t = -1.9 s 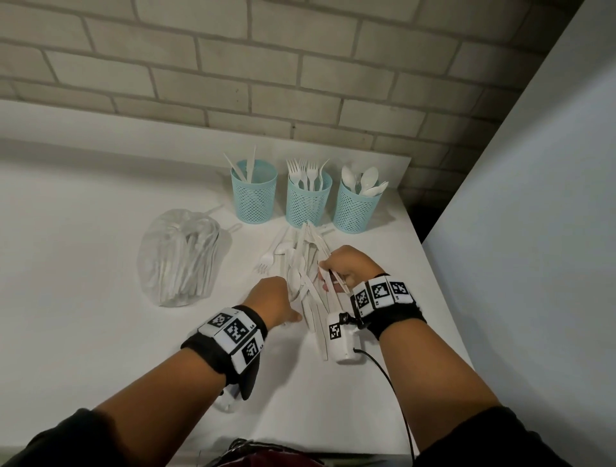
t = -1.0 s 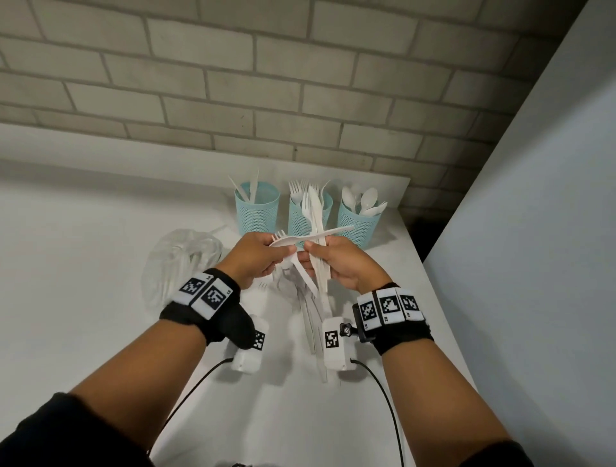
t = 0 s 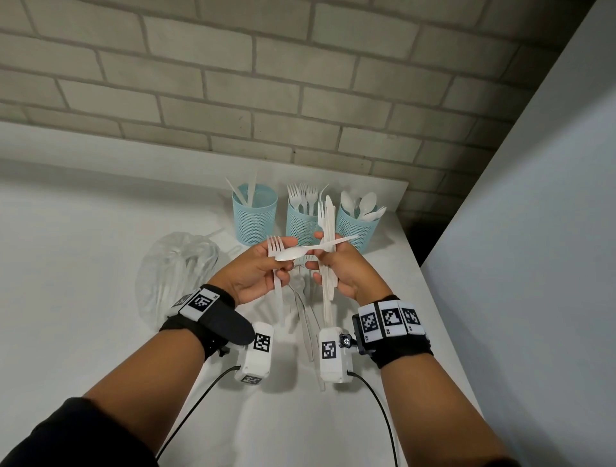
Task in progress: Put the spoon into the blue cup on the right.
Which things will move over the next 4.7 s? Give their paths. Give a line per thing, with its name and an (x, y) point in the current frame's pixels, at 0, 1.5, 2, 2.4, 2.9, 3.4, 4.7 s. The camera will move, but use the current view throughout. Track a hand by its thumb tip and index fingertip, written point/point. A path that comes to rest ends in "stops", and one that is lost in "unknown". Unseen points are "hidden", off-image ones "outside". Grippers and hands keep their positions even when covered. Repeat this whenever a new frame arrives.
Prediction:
white plastic spoon: (313, 248) hidden (304, 246) (295, 243) (285, 244) (286, 246) (286, 238)
white plastic fork: (278, 274) (286, 256) (286, 250) (286, 245) (278, 242) (274, 244) (279, 237)
white plastic fork: hidden hidden hidden hidden (296, 229) (300, 238) (289, 279)
bunch of white plastic knives: (329, 246) (304, 261) (317, 235) (325, 238) (320, 239) (334, 238) (323, 227)
left hand: (290, 263)/(298, 246) (294, 233)/(296, 241) (315, 261)/(320, 270) (301, 247)/(313, 253) (305, 253)/(307, 249) (295, 253)/(303, 256) (296, 242)/(308, 249)
right hand: (314, 249)/(310, 232) (290, 258)/(281, 258) (304, 236)/(291, 239) (315, 231)/(303, 233) (303, 239)/(298, 240) (321, 232)/(313, 228) (305, 221)/(304, 233)

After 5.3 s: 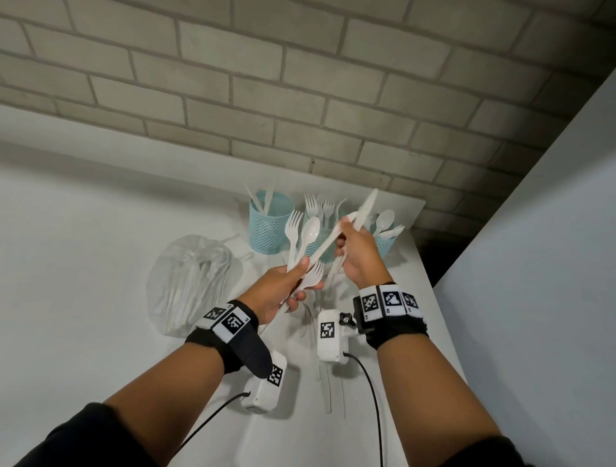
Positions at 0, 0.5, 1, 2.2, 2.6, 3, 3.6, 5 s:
white plastic spoon: (303, 246) (264, 247) (249, 237) (256, 213) (290, 225) (308, 240) (293, 258) (302, 224)
white plastic fork: (292, 248) (258, 243) (244, 235) (245, 209) (257, 226) (277, 238) (312, 239) hidden
white plastic fork: (294, 294) (279, 289) (272, 272) (266, 248) (283, 266) (318, 258) (326, 262) hidden
bunch of white plastic knives: (348, 236) (339, 224) (304, 207) hidden (267, 202) stops
left hand: (305, 256)/(317, 269) (286, 248)/(295, 255) (270, 235)/(286, 237) (267, 226)/(281, 225) (293, 237)/(300, 238) (304, 252)/(319, 256) (306, 279)/(317, 290) (298, 233)/(311, 234)
right hand: (342, 221)/(336, 226) (340, 200)/(338, 202) (295, 196)/(290, 199) (272, 177)/(279, 167) (283, 218)/(286, 223) (339, 223)/(331, 224) (296, 222)/(303, 228) (338, 183)/(350, 172)

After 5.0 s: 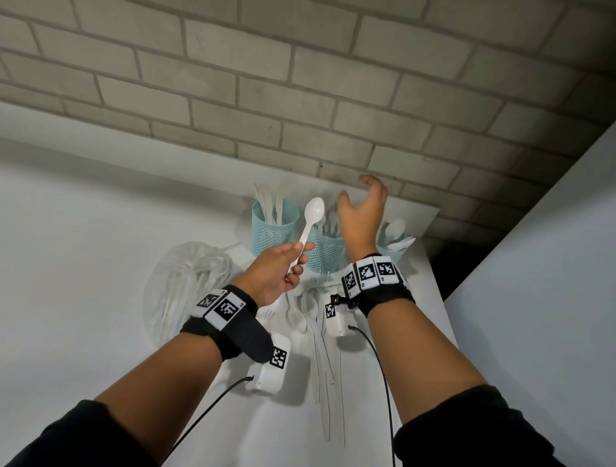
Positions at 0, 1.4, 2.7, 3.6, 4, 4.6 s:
white plastic spoon: hidden hidden (326, 292) (327, 289) (329, 278) (369, 247)
white plastic knife: hidden hidden hidden (321, 307) (310, 291) (309, 273)
left hand: (301, 244)/(314, 245) (304, 300)/(271, 281) (299, 316)/(290, 318) (312, 303)/(308, 302) (310, 285)/(312, 280) (306, 282)/(317, 282)
right hand: (344, 191)/(358, 180) (343, 260)/(334, 267) (329, 299)/(338, 299) (314, 295)/(316, 305) (316, 282)/(312, 280) (356, 246)/(352, 251)

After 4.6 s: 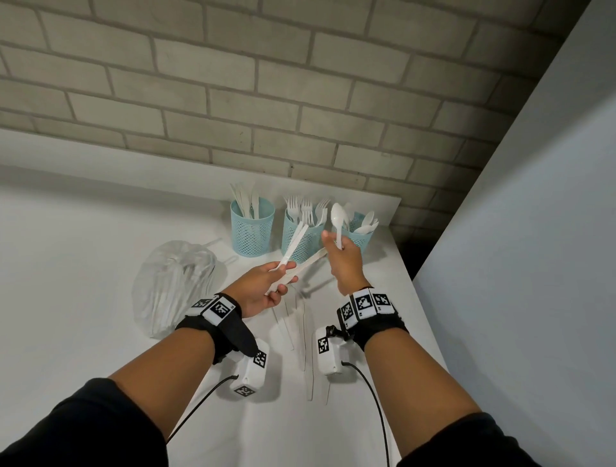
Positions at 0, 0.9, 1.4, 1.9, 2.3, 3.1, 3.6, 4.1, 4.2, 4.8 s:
white plastic spoon: (339, 231) (303, 241) (318, 232) (324, 216) (332, 222) (393, 179) (370, 202) hidden hidden hidden
white plastic spoon: (300, 268) (271, 254) (268, 254) (291, 258) (305, 243) (370, 206) (364, 214) hidden hidden hidden
white plastic fork: (292, 247) (284, 262) (277, 259) (292, 270) (289, 269) (297, 234) (298, 234) (295, 239) (296, 237) (323, 177)
white plastic knife: (287, 258) (277, 267) (272, 272) (275, 270) (275, 272) (291, 246) (290, 245) (287, 248) (287, 248) (267, 216)
left hand: (285, 266)/(295, 265) (280, 248)/(281, 251) (276, 251)/(289, 251) (293, 260)/(303, 267) (294, 263)/(298, 272) (296, 229)/(311, 231) (297, 233)/(311, 234) (296, 234)/(307, 234) (297, 235)/(308, 235) (266, 196)/(280, 193)
right hand: (327, 231)/(324, 237) (298, 247)/(305, 270) (311, 240)/(302, 244) (308, 225)/(307, 225) (316, 227)/(313, 232) (373, 175)/(373, 181) (359, 189)/(365, 182) (360, 197)/(360, 189) (347, 185)/(346, 178) (354, 148)/(344, 146)

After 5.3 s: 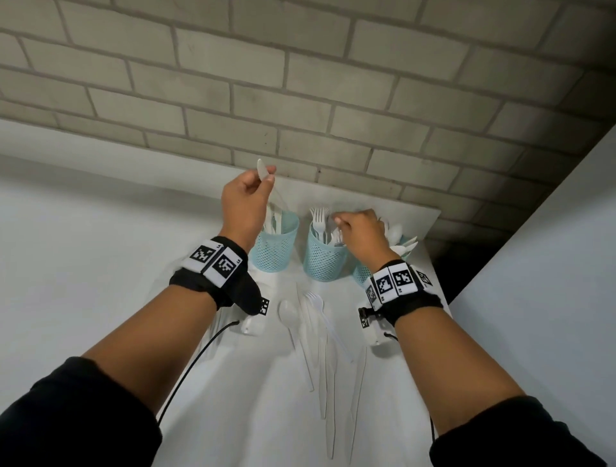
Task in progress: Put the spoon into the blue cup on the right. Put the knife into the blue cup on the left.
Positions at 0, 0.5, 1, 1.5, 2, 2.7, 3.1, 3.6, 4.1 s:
white plastic knife: (270, 187) (277, 213) stops
white plastic spoon: (296, 337) (296, 337) (296, 337) (296, 337) (333, 340) (318, 334) (318, 334) hidden hidden
white plastic fork: (327, 327) (327, 327) hidden hidden hidden (332, 320) (330, 324) (330, 319) (336, 309)
white plastic knife: (331, 400) (331, 400) (331, 400) (331, 400) (323, 393) (312, 384) (291, 341) (282, 283) (300, 308)
pair of white plastic knives: hidden hidden hidden hidden hidden (312, 402) (281, 374) hidden hidden
left hand: (268, 176)/(272, 168) (275, 214)/(267, 234) (290, 278)/(274, 287) (340, 365)/(309, 347) (327, 370)/(320, 362) (329, 360)/(319, 363) (304, 343)/(304, 350) (288, 313)/(278, 306) (286, 329)/(276, 320)
right hand: (339, 218)/(331, 218) (357, 227)/(345, 229) (357, 331)/(375, 342) (338, 382)/(359, 380) (331, 365)/(335, 374) (322, 351)/(323, 359) (329, 330)/(332, 340) (312, 310)/(342, 293) (335, 318)/(340, 315)

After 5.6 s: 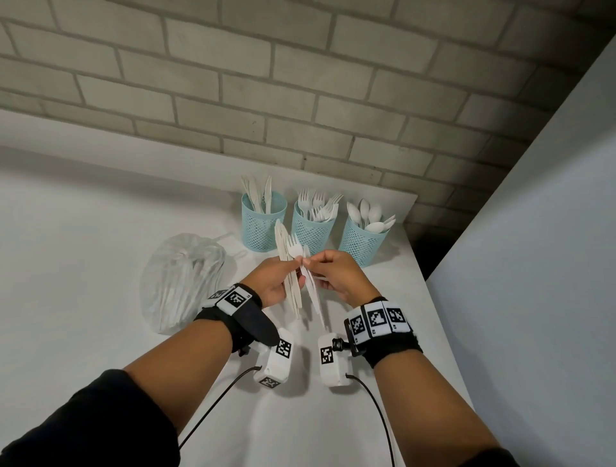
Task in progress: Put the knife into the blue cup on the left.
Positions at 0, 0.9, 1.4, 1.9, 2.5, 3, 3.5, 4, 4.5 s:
white plastic spoon: (311, 281) (369, 216) hidden hidden hidden hidden hidden hidden hidden
white plastic fork: (303, 270) (311, 251) (317, 255) (349, 182) hidden hidden hidden hidden hidden
white plastic knife: (288, 265) (296, 238) (294, 236) (283, 246) (287, 235) (298, 240) (311, 225) (357, 210) (327, 249)
white plastic knife: (292, 268) (305, 238) (303, 234) (285, 249) (303, 228) (324, 228) (326, 224) (368, 208) (331, 252)
pair of white plastic knives: (296, 294) (295, 287) (292, 287) (293, 292) (295, 285) (299, 291) (300, 281) (293, 273) (290, 261)
left hand: (302, 258)/(309, 259) (315, 234)/(319, 237) (320, 237)/(317, 238) (291, 253)/(300, 237) (303, 239)/(317, 235) (317, 245)/(330, 245) (321, 244)/(338, 243) (303, 228)/(321, 230) (283, 216)/(300, 217)
right hand: (302, 260)/(306, 262) (377, 205)/(374, 218) (316, 219)/(317, 213) (364, 162)/(380, 145) (324, 180)/(327, 171) (317, 198)/(303, 214) (311, 201)/(301, 207) (369, 180)/(358, 185) (296, 249)/(306, 249)

